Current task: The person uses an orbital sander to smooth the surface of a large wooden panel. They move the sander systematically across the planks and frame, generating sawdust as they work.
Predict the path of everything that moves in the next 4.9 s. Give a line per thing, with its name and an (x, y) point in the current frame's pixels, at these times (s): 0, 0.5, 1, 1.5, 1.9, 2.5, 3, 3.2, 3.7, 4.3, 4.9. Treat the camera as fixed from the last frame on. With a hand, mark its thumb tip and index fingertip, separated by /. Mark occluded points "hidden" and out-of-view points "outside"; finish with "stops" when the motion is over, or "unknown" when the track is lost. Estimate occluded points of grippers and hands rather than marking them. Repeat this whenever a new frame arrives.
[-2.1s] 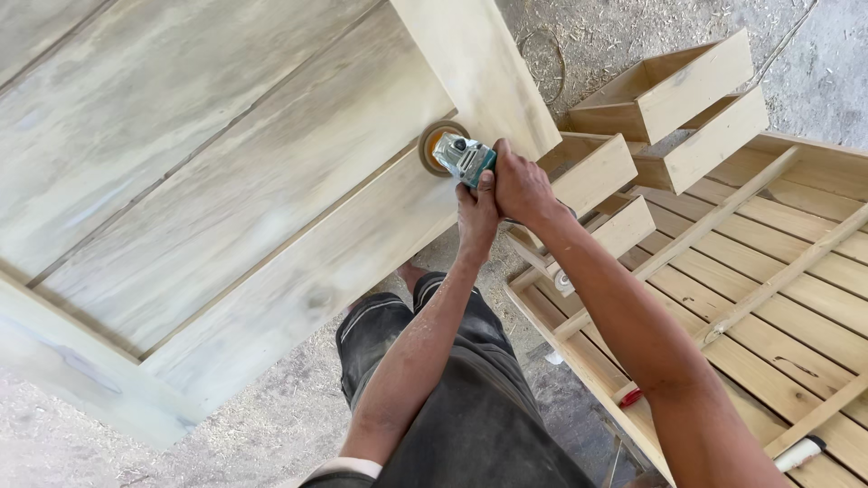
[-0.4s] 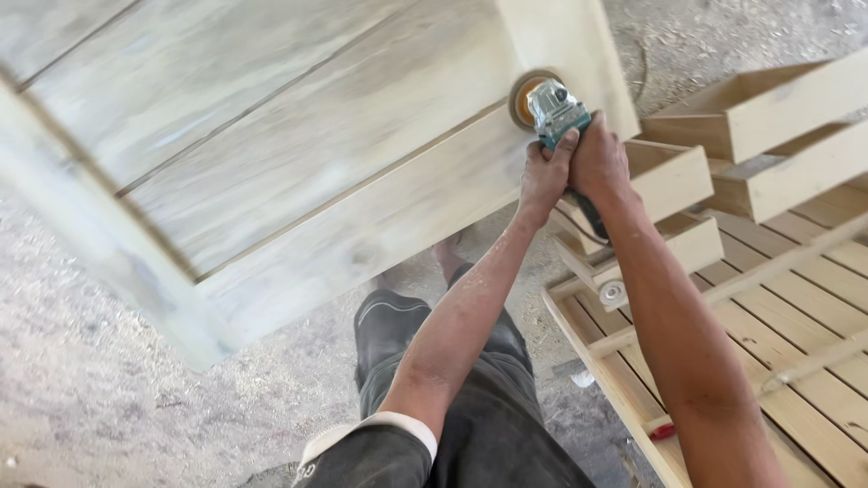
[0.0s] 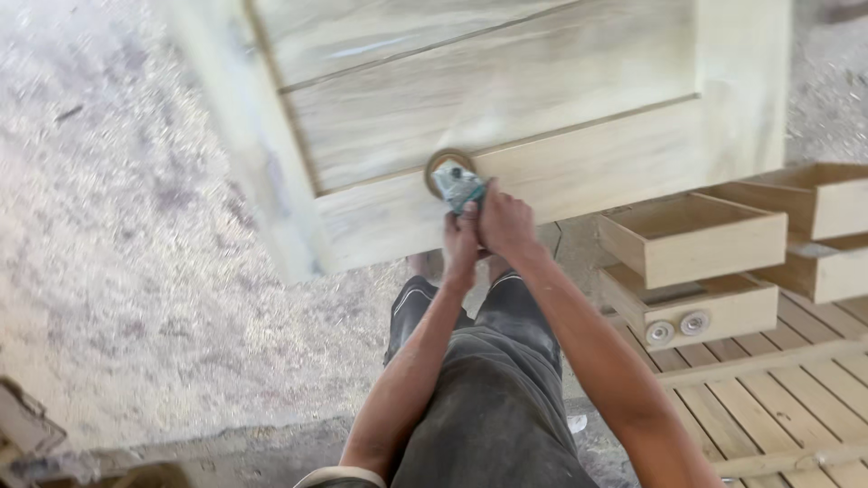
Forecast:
teal corded disc sander: (460, 187) (381, 242) (575, 201) (688, 154) (729, 157) (356, 231) (478, 247) (549, 228) (678, 189) (754, 166) (332, 257)
left hand: (469, 203)/(470, 205) (390, 259)/(399, 248) (597, 220)/(576, 215) (718, 176)/(671, 179) (745, 180)/(689, 185) (370, 248)/(386, 243) (494, 267)/(485, 253) (568, 251)/(542, 237) (705, 210)/(659, 206) (769, 186)/(711, 188) (340, 273)/(352, 261)
right hand: (476, 204)/(494, 190) (398, 252)/(412, 241) (587, 221)/(610, 209) (690, 182)/(722, 167) (705, 188)/(739, 181) (371, 247)/(390, 220) (497, 269)/(512, 247) (569, 250)/(583, 235) (691, 211)/(715, 199) (724, 191)/(769, 189) (350, 268)/(366, 259)

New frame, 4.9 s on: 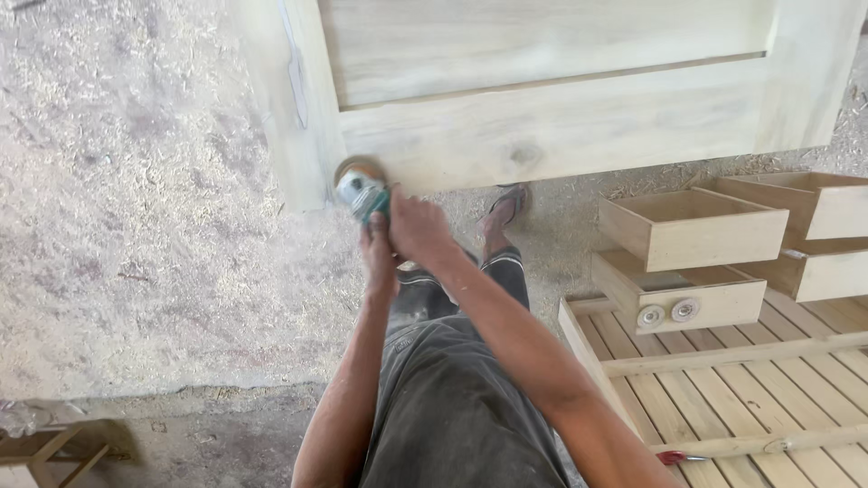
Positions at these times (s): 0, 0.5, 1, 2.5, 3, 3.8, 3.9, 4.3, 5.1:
teal corded disc sander: (366, 195) (497, 198) (649, 177) (650, 149) (790, 154) (611, 166) (597, 171) (790, 141) (437, 159)
left hand: (375, 212)/(382, 206) (511, 218)/(503, 214) (671, 197)/(629, 188) (671, 168)/(645, 167) (821, 177)/(758, 171) (631, 187)/(614, 182) (619, 189)/(606, 185) (784, 198)/(740, 217) (292, 226)/(252, 209)
right hand: (387, 206)/(401, 200) (517, 220)/(531, 209) (652, 203)/(686, 181) (676, 167)/(681, 168) (799, 181)/(820, 172) (639, 187)/(646, 165) (627, 181)/(629, 173) (764, 173)/(817, 148) (445, 204)/(469, 149)

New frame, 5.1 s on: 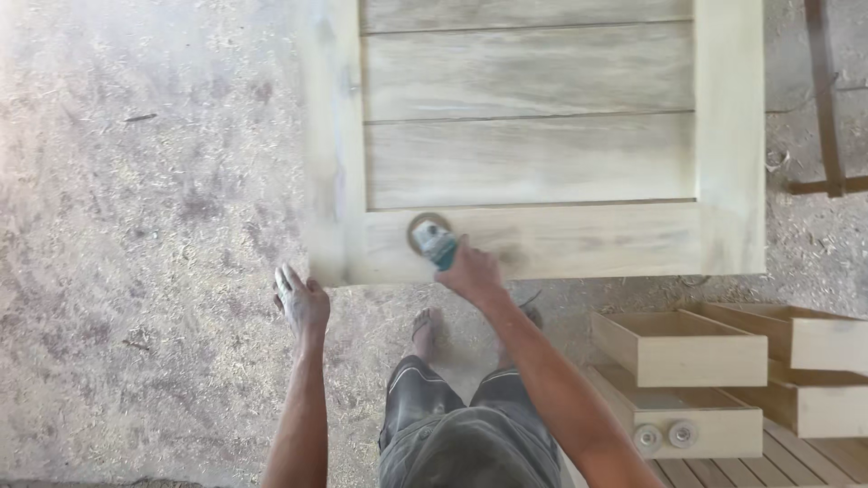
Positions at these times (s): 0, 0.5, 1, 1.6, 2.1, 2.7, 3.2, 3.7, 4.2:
teal corded disc sander: (437, 243) (471, 256) (708, 268) (840, 326) (665, 232) (469, 188) (466, 164) (594, 164) (696, 171)
left hand: (311, 278)/(283, 260) (393, 247)/(380, 221) (547, 262)/(528, 237) (625, 308)/(611, 275) (622, 254)/(602, 245) (481, 198)/(470, 215) (481, 169)/(473, 186) (614, 171)/(589, 190) (720, 181)/(679, 196)
right hand: (438, 278)/(463, 239) (470, 294)/(500, 258) (700, 301)/(728, 281) (821, 342)/(819, 337) (653, 256)/(674, 239) (471, 213)/(493, 200) (481, 172)/(491, 170) (611, 180)/(620, 176) (698, 197)/(721, 187)

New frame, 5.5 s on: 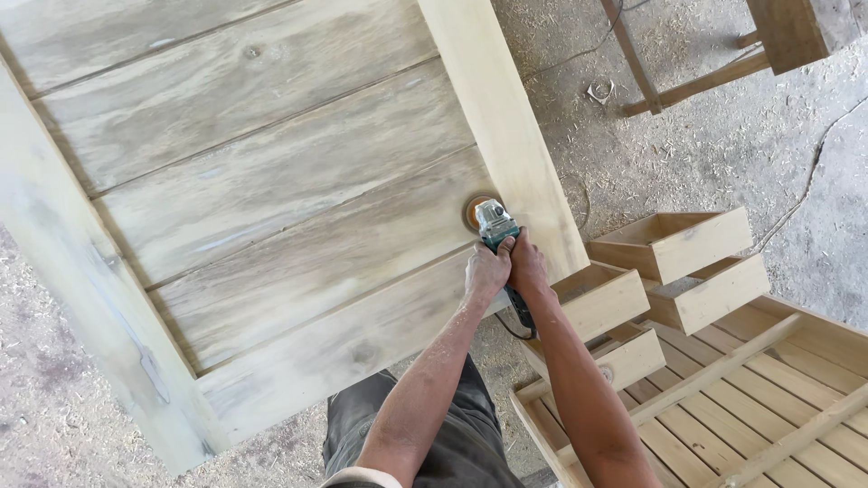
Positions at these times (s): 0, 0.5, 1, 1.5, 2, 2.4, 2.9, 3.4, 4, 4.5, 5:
teal corded disc sander: (495, 225) (379, 279) (245, 378) (235, 400) (205, 347) (224, 384) (202, 344) (248, 388) (234, 345) (334, 260) (401, 234)
left hand: (512, 238)/(486, 248) (394, 294)/(390, 304) (259, 378)/(278, 373) (252, 385)/(265, 367) (221, 330)/(239, 312) (236, 370)/(250, 348) (216, 331)/(232, 317) (265, 371)/(270, 354) (247, 361)/(262, 340) (353, 272)/(354, 268) (402, 248)/(395, 256)
right hand: (502, 247)/(517, 240) (399, 298)/(409, 280) (262, 382)/(261, 362) (250, 407)/(227, 388) (220, 357)/(190, 337) (243, 385)/(220, 369) (223, 351)/(200, 331) (262, 391)/(240, 372) (258, 347)/(262, 334) (357, 268)/(363, 254) (408, 259)/(428, 240)

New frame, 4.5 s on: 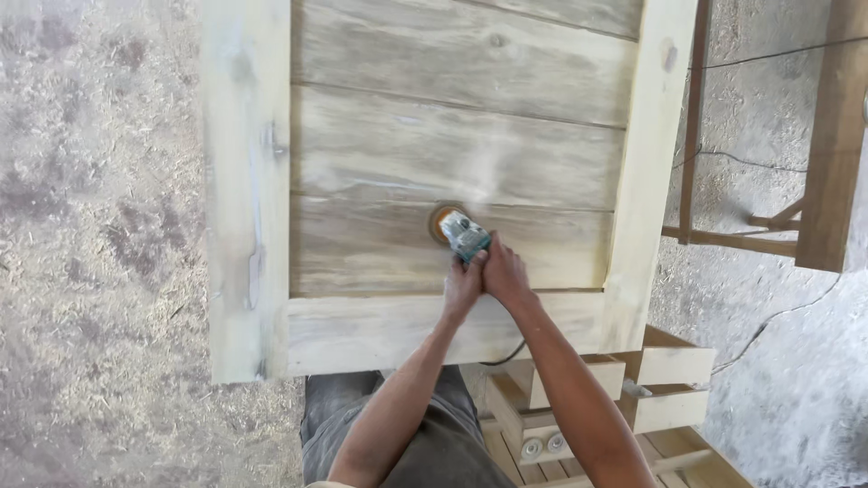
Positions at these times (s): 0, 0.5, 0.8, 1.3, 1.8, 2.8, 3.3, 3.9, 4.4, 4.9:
teal corded disc sander: (464, 235) (526, 244) (350, 253) (406, 285) (513, 275) (615, 249) (485, 234) (613, 239) (606, 275) (551, 274)
left hand: (483, 253)/(469, 250) (533, 255)/(507, 259) (357, 270)/(355, 273) (422, 301)/(412, 310) (528, 291)/(505, 297) (624, 263)/(590, 267) (498, 252)/(482, 258) (628, 252)/(598, 262) (617, 288)/(586, 288) (568, 287)/(539, 287)
right hand: (482, 252)/(489, 243) (520, 267)/(541, 260) (372, 270)/(383, 260) (423, 306)/(436, 292) (531, 296)/(541, 287) (615, 271)/(630, 266) (506, 257)/(511, 251) (617, 263)/(630, 255) (612, 294)/(623, 292) (565, 295)/(571, 289)

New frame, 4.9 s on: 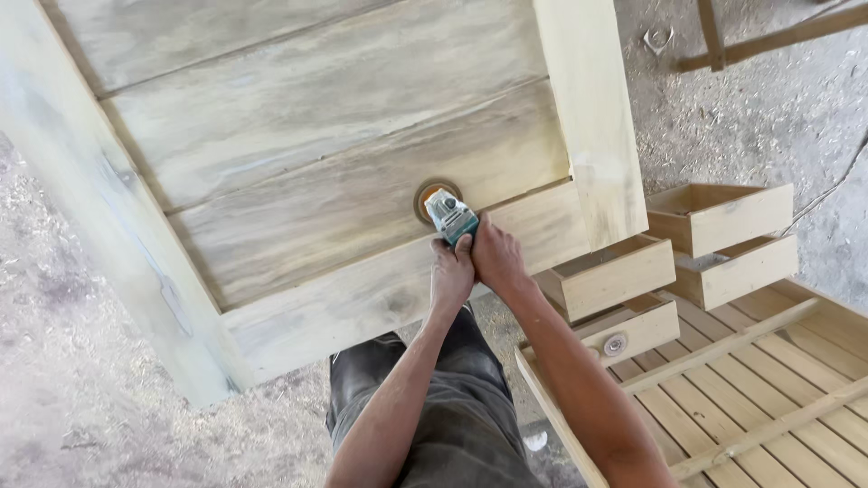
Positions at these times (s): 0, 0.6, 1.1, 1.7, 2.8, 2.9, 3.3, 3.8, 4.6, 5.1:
teal corded disc sander: (452, 217) (517, 181) (511, 187) (524, 191) (431, 188) (378, 228) (369, 250) (524, 174) (276, 313) (315, 300)
left hand: (467, 228)/(447, 234) (535, 200)/(508, 207) (521, 198)/(501, 208) (548, 191)/(523, 191) (450, 207)/(451, 205) (396, 237)/(388, 230) (387, 266)/(386, 256) (539, 186)/(520, 197) (283, 321)/(297, 316) (334, 308)/(338, 303)
right hand: (476, 233)/(485, 221) (537, 203)/(547, 187) (530, 208)/(541, 199) (551, 193)/(558, 175) (464, 205)/(471, 182) (405, 236)/(409, 214) (399, 259)/(404, 244) (529, 198)/(551, 177) (295, 320)/(305, 293) (338, 308)/(342, 289)

